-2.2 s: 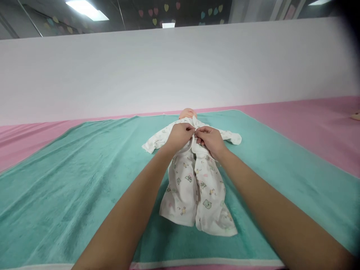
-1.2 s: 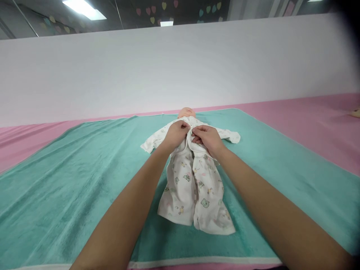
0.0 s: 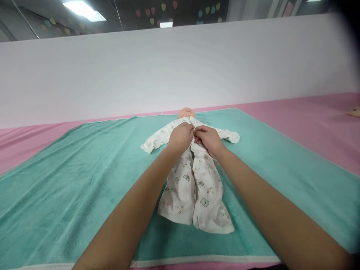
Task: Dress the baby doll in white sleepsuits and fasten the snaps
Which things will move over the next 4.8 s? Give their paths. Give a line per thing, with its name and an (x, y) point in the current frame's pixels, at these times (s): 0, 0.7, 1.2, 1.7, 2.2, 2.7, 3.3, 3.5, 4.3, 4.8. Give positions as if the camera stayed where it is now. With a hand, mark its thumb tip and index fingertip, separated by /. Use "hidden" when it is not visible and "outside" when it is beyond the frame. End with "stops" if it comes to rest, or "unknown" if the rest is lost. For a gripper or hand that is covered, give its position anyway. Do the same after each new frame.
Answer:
white patterned sleepsuit top: (193, 138) (190, 137) (190, 137) (188, 135) (189, 135) (189, 135) (186, 133) (186, 131) (189, 131) (189, 132)
left hand: (191, 129)/(193, 133) (188, 131)/(192, 126) (190, 130)/(192, 126) (183, 127)/(184, 122) (184, 125)/(185, 127) (184, 124)/(187, 125) (178, 119)/(179, 119) (179, 119)/(181, 119) (186, 119)/(187, 119) (186, 118)/(187, 120)
right hand: (194, 133)/(193, 133) (193, 131)/(193, 133) (193, 130)/(194, 131) (195, 126)/(195, 123) (188, 124)/(190, 126) (188, 126)/(190, 125) (186, 121)/(191, 127) (187, 116)/(189, 122) (189, 116)/(190, 120) (190, 115)/(191, 119)

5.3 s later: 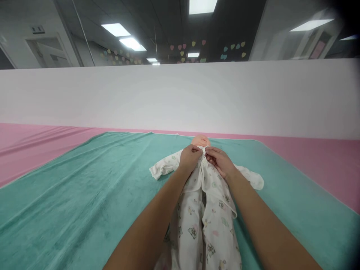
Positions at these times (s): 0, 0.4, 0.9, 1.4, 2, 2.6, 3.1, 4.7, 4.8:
left hand: (202, 151)/(201, 152) (200, 152)/(201, 153) (203, 153)/(204, 155) (201, 153)/(204, 154) (201, 153)/(202, 156) (200, 153)/(201, 150) (199, 148)/(200, 144) (198, 148)/(200, 148) (197, 148)/(200, 150)
right hand: (206, 151)/(205, 150) (205, 151)/(204, 152) (204, 151)/(205, 151) (205, 152)/(206, 151) (204, 152)/(205, 150) (204, 150)/(204, 153) (204, 150)/(200, 147) (206, 149)/(212, 156) (207, 149)/(211, 154)

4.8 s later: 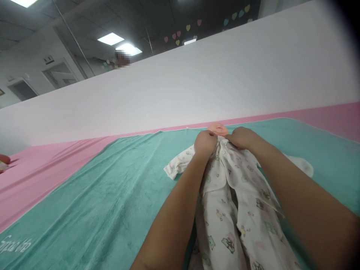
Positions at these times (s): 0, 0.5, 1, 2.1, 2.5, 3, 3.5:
left hand: (213, 138)/(217, 140) (215, 132)/(217, 134) (214, 133)/(216, 134) (219, 132)/(214, 133) (214, 135)/(212, 131) stops
right hand: (225, 138)/(231, 142) (217, 130)/(223, 131) (214, 130)/(219, 134) (216, 135)/(217, 135) (215, 135)/(219, 136) (216, 133)/(218, 135) (217, 134)/(215, 136)

